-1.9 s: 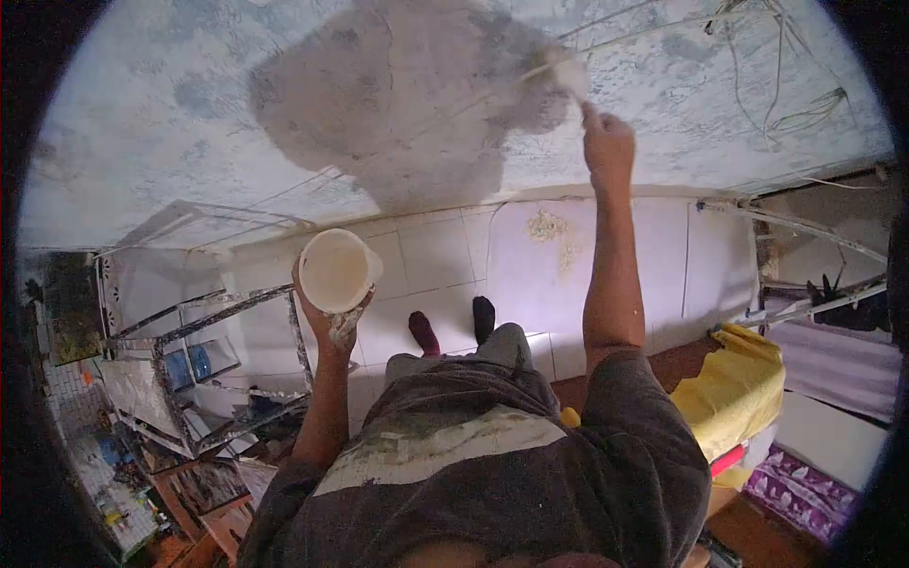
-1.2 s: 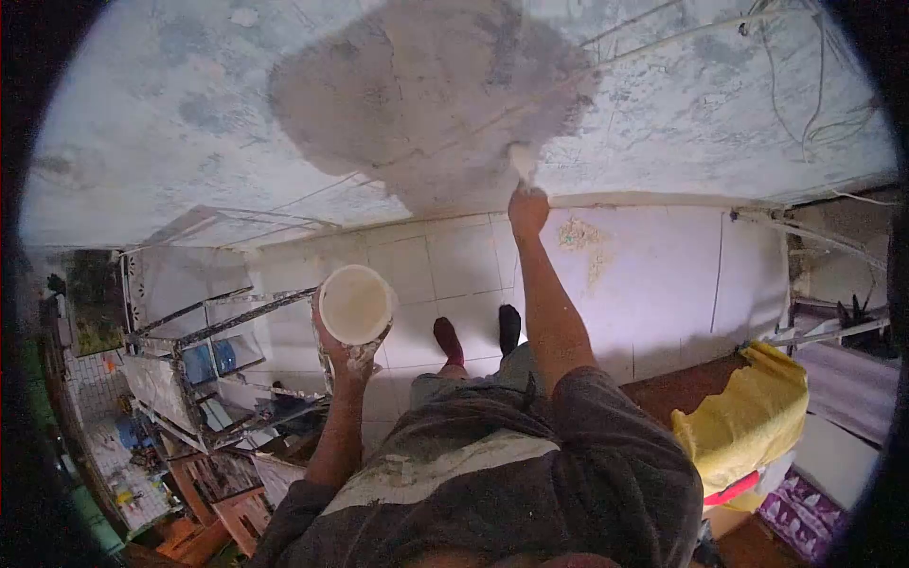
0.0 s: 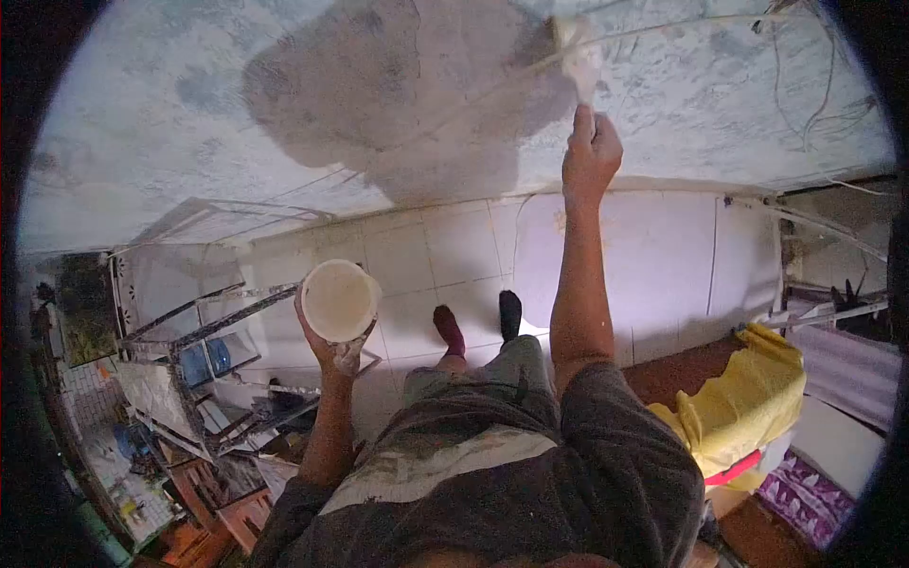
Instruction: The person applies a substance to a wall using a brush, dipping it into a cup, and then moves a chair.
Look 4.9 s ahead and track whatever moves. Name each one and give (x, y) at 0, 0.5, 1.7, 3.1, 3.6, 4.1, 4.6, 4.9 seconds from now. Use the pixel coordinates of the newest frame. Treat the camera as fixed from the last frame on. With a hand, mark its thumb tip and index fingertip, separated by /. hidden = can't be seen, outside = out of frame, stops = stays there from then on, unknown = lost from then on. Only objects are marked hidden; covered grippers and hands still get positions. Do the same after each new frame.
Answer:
white plastic cup: (339, 301) (337, 308) (379, 293) (386, 291) (376, 315) (375, 305) (433, 269) (486, 241)
paint-covered brush: (581, 68) (521, 172) (606, 108) (523, 286) (354, 346) (366, 330) (499, 285) (653, 233)
left hand: (375, 317)/(309, 280) (373, 324)/(303, 285) (421, 316)/(342, 273) (408, 316)/(354, 268) (395, 334)/(344, 293) (395, 324)/(348, 288) (461, 299)/(421, 240) (505, 274)/(468, 213)
right hand: (574, 113)/(572, 132) (524, 180)/(532, 191) (617, 127)/(624, 150) (591, 335)/(613, 312) (402, 368)/(396, 346) (397, 334)/(420, 313) (560, 316)/(570, 311) (675, 289)/(664, 298)

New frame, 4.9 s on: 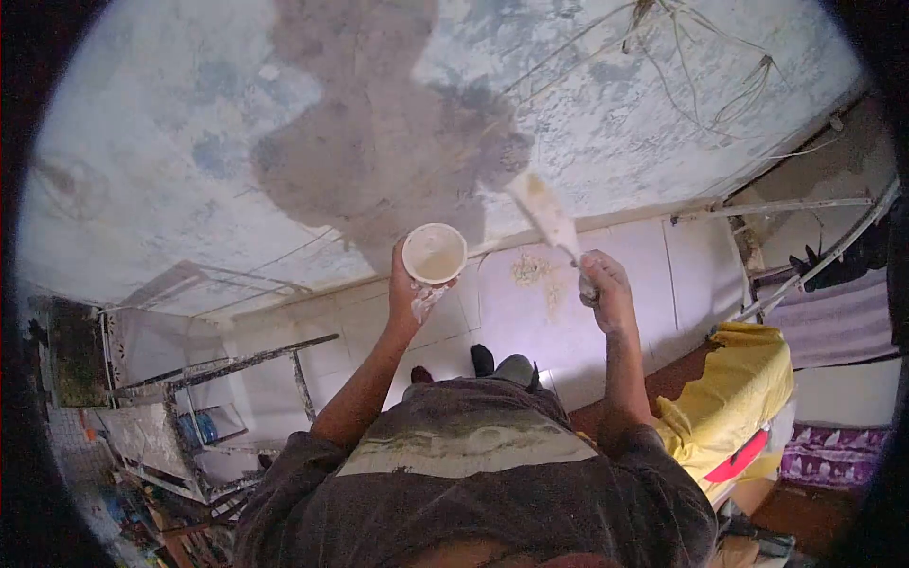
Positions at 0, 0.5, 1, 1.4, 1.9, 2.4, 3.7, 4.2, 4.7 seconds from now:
white plastic cup: (435, 254) (420, 255) (403, 269) (407, 271) (393, 279) (392, 282) (396, 285) stops
paint-covered brush: (555, 224) (552, 109) (515, 207) (558, 82) (503, 232) (568, 88) (533, 117) (524, 185) (569, 74)
left hand: (451, 276)/(420, 237) (448, 276)/(403, 240) (426, 280)/(382, 257) (432, 286)/(384, 260) (420, 294)/(371, 269) (405, 289)/(364, 272) (415, 298)/(372, 276) (414, 299)/(369, 275) (429, 301)/(379, 274)
right hand: (584, 260)/(579, 271) (565, 144)/(559, 149) (517, 216)/(522, 226) (571, 117)/(560, 126) (512, 222)/(513, 229) (578, 124)/(568, 138) (539, 150)/(537, 159) (528, 197)/(531, 215) (575, 106)/(572, 124)

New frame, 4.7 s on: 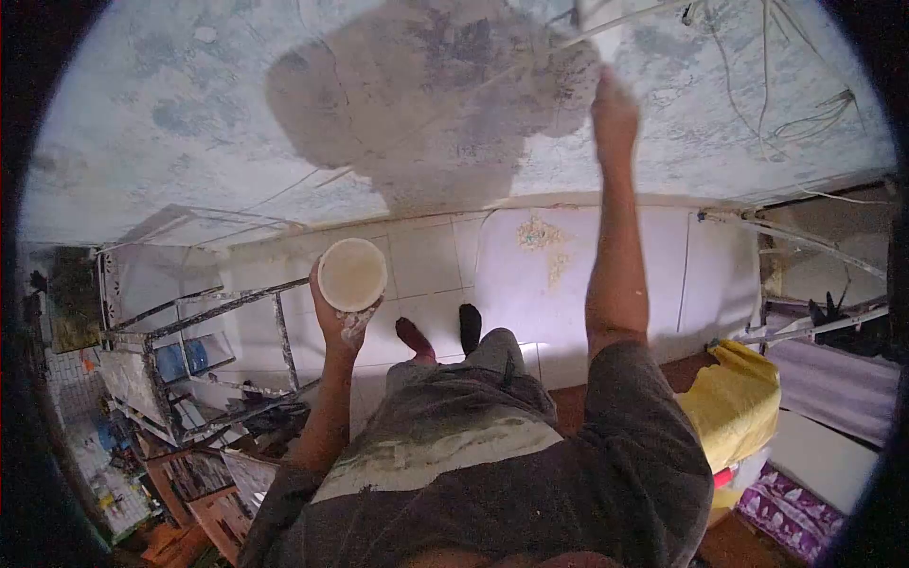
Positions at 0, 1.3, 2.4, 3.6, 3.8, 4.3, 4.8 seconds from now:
white plastic cup: (352, 275) (347, 281) (292, 311) (227, 382) (226, 381) (235, 382) (234, 386)
paint-covered brush: (604, 34) (539, 166) (463, 246) (211, 410) (208, 408) (212, 416) (200, 418)
left hand: (380, 295)/(328, 258) (369, 297)/(321, 266) (314, 333)/(273, 297) (255, 399)/(204, 370) (253, 398)/(203, 371) (257, 392)/(208, 371) (257, 394)/(211, 381)
right hand: (605, 78)/(598, 99) (545, 188)/(548, 198) (489, 261)/(492, 260) (218, 420)/(214, 398) (211, 410)/(206, 394) (215, 417)/(213, 406) (208, 420)/(210, 415)

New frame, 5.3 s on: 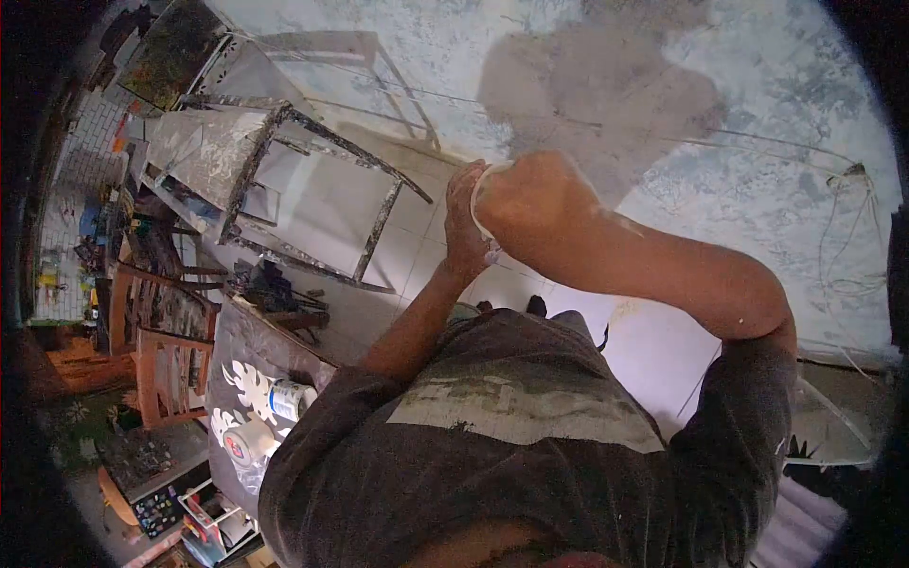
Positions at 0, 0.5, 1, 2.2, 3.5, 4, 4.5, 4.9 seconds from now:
white plastic cup: (481, 203) (503, 195) (566, 192) (641, 194) (627, 206) (627, 204) (621, 211) (616, 211)
paint-covered brush: (524, 184) (549, 189) (710, 229) (750, 201) (815, 173) (723, 209) (765, 178) (689, 212)
left hand: (516, 226)/(480, 179) (520, 223)/(476, 174) (586, 221)/(554, 170) (651, 216)/(627, 169) (639, 232)/(611, 182) (638, 232)/(612, 178) (634, 236)/(609, 184) (630, 237)/(604, 188)
right hand: (511, 215)/(518, 209) (596, 194)/(610, 192) (718, 271)/(709, 278) (749, 215)/(738, 224) (804, 200)/(795, 203) (721, 221)/(712, 236) (754, 198)/(744, 202) (688, 222)/(682, 236)

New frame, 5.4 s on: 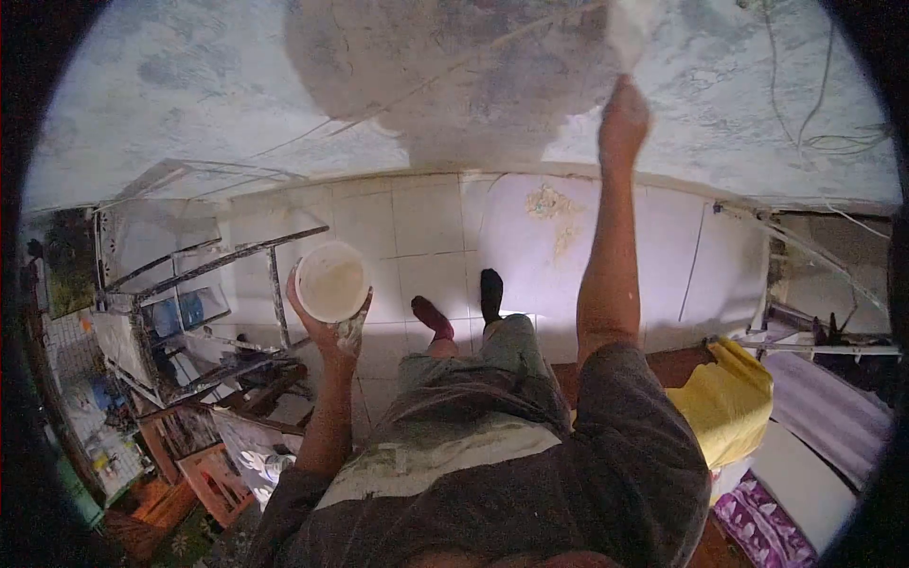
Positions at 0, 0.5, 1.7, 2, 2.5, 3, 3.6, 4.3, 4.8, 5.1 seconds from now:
white plastic cup: (332, 283) (343, 286) (340, 297) (344, 306) (347, 314) (349, 321) (344, 324) (360, 320) (366, 317) (355, 305)
paint-covered brush: (628, 37) (542, 125) (563, 76) (518, 104) (513, 112) (486, 125) (507, 85) (477, 120) (472, 139) (479, 131)
left hand: (370, 292)/(299, 265) (377, 294)/(308, 270) (367, 310)/(310, 288) (376, 318)/(316, 302) unknown
right hand: (622, 85)/(609, 101) (543, 143)/(547, 161) (561, 119)/(552, 141) (514, 132)/(518, 140) (520, 129)/(518, 151) (482, 150)/(487, 161) (492, 125)/(481, 148) (484, 140)/(486, 162) (471, 160)/(478, 166) (479, 150)/(490, 164)

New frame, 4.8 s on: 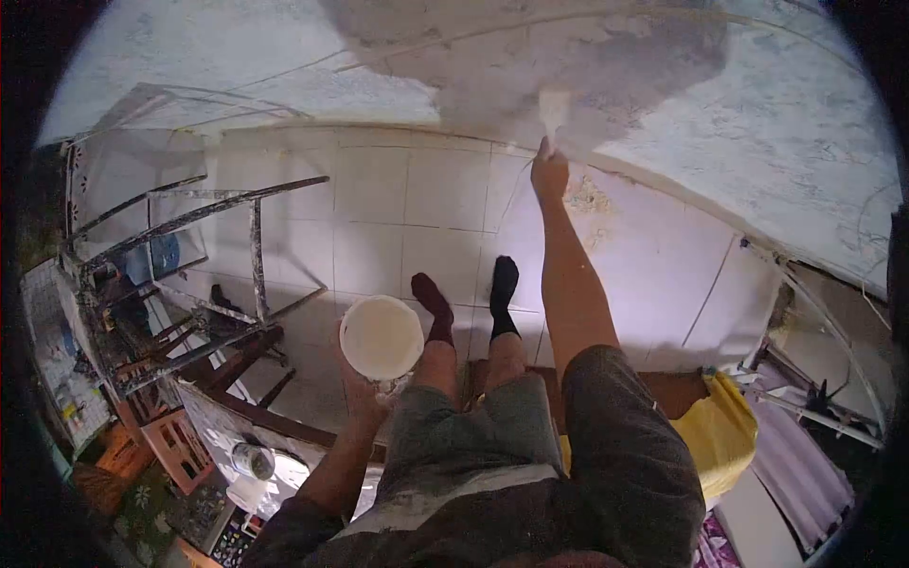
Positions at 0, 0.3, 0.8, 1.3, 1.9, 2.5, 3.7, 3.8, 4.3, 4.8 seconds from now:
white plastic cup: (382, 338) (379, 342) (276, 368) (184, 381) (169, 417) (152, 417) (129, 341) (134, 325) (110, 296) (113, 260)
paint-covered brush: (552, 114) (572, 107) (550, 268) (170, 556) (127, 490) (113, 476) (113, 377) (115, 342) (222, 102) outside
left hand: (414, 370)/(358, 324) (419, 369)/(342, 315) (334, 403)/(230, 335) (242, 409)/(136, 354) (211, 419)/(124, 407) (186, 421)/(119, 408) (147, 353)/(117, 331) (153, 334)/(120, 324) (126, 299)/(98, 293) (128, 270)/(100, 256)
right hand: (548, 140)/(550, 149) (570, 133)/(572, 152) (599, 331)/(612, 318) unknown

